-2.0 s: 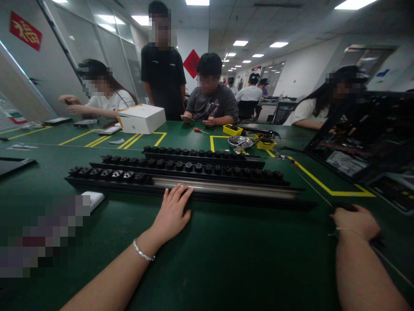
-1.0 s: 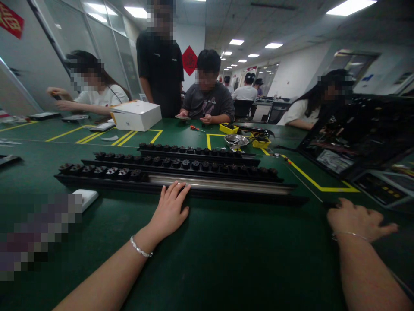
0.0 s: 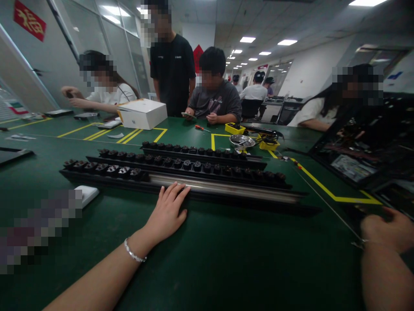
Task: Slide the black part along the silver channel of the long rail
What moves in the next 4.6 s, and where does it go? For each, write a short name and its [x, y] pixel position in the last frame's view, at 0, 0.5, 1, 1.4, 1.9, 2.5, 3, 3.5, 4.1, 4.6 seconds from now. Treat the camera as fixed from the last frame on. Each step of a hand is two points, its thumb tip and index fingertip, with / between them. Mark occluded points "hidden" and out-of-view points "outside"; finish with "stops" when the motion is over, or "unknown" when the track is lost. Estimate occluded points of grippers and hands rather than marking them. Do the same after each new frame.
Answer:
small black round-topped part: [144, 175] [144, 175] [141, 175] [142, 176] [144, 177] [144, 177] [147, 176] [150, 177] [153, 178] [159, 177]
left hand: [182, 208]/[191, 188] [183, 208]/[190, 188] [152, 185]/[141, 172] [152, 184]/[144, 175] [155, 186]/[149, 176] [147, 181]/[139, 173] [149, 180]/[142, 170] [150, 181]/[145, 171] [154, 182]/[149, 172] [159, 183]/[156, 172]

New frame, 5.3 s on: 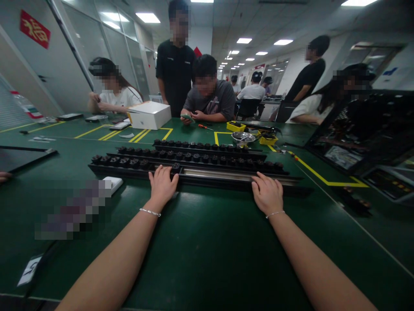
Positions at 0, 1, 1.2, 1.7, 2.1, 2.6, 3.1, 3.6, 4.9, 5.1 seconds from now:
small black round-topped part: [176, 169] [189, 171] [189, 170] [192, 170] [192, 170] [198, 170] [199, 171] [205, 171] [211, 171] [212, 171]
left hand: [176, 174]/[172, 168] [184, 179]/[183, 169] [184, 179]/[184, 170] [185, 182]/[186, 170] [184, 182]/[186, 170] [183, 182]/[185, 171] [187, 172]/[188, 164] stops
right hand: [254, 182]/[252, 178] [251, 186]/[250, 178] [236, 188]/[232, 178] [199, 180]/[193, 175] [201, 182]/[194, 175] [202, 181]/[200, 177] [195, 170]/[198, 165] [201, 171]/[204, 167] [206, 171]/[211, 168] [208, 171]/[212, 170]

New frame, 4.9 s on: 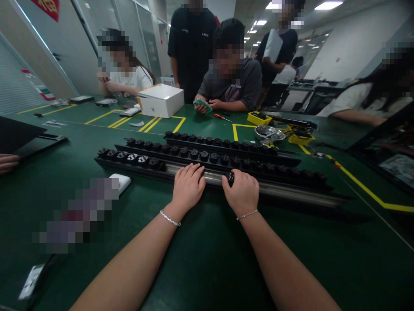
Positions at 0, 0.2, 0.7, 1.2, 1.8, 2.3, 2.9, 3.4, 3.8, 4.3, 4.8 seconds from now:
small black round-topped part: [232, 178] [234, 178] [235, 179] [238, 180] [239, 180] [241, 180] [243, 180] [245, 182] [247, 181] [252, 183] [255, 184]
right hand: [225, 177]/[231, 173] [228, 177]/[232, 177] [230, 178]/[233, 177] [233, 179]/[238, 175] [235, 180]/[239, 177] [237, 180]/[240, 180] [239, 181]/[243, 179] [240, 181]/[243, 178] [241, 181]/[246, 177] [247, 182]/[251, 178] [250, 183]/[253, 178]

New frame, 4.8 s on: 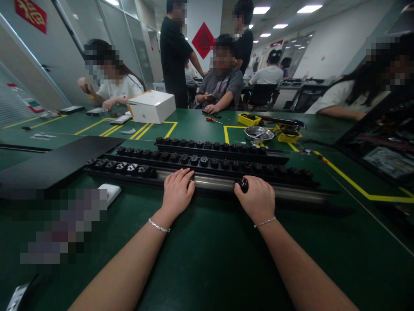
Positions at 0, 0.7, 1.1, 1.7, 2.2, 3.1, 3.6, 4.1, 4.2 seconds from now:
small black round-topped part: [245, 185] [247, 184] [249, 184] [251, 185] [252, 185] [254, 185] stops
right hand: [239, 184]/[243, 179] [242, 185]/[245, 179] [244, 185]/[247, 179] [246, 185]/[250, 182] [247, 186]/[250, 181] [249, 185]/[255, 176] stops

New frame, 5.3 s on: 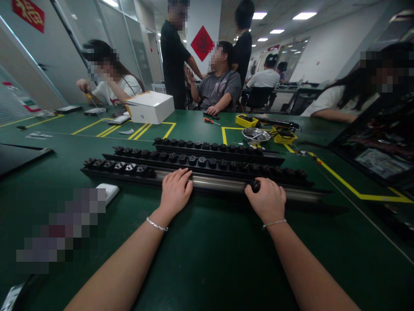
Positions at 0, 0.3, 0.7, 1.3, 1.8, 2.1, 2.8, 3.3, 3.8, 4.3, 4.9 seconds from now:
small black round-topped part: [256, 186] [257, 186] [257, 186] [258, 186] [260, 186] [263, 186] [267, 187] [268, 187] [271, 187] [273, 187] [281, 189]
right hand: [250, 186]/[253, 182] [252, 186]/[255, 180] [252, 186]/[255, 179] [254, 187]/[257, 179] [255, 186]/[260, 177] [258, 187]/[262, 176] [261, 187]/[265, 179] [262, 187]/[266, 178] [266, 188]/[268, 179] [267, 188]/[271, 180] [274, 189]/[277, 181]

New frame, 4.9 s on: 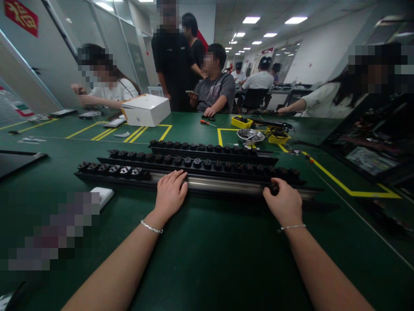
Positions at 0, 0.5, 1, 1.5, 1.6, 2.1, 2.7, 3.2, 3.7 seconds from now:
small black round-topped part: [274, 188] [278, 188] [280, 188] [284, 189] [284, 189] [287, 189] [291, 190] [293, 191] [295, 190]
right hand: [268, 188]/[271, 180] [271, 188]/[274, 181] [273, 188]/[276, 181] [276, 189]/[278, 181] [277, 189]/[279, 180] [279, 189]/[282, 181] [283, 189]/[286, 182] [285, 189]/[287, 182] [287, 189]/[290, 182]

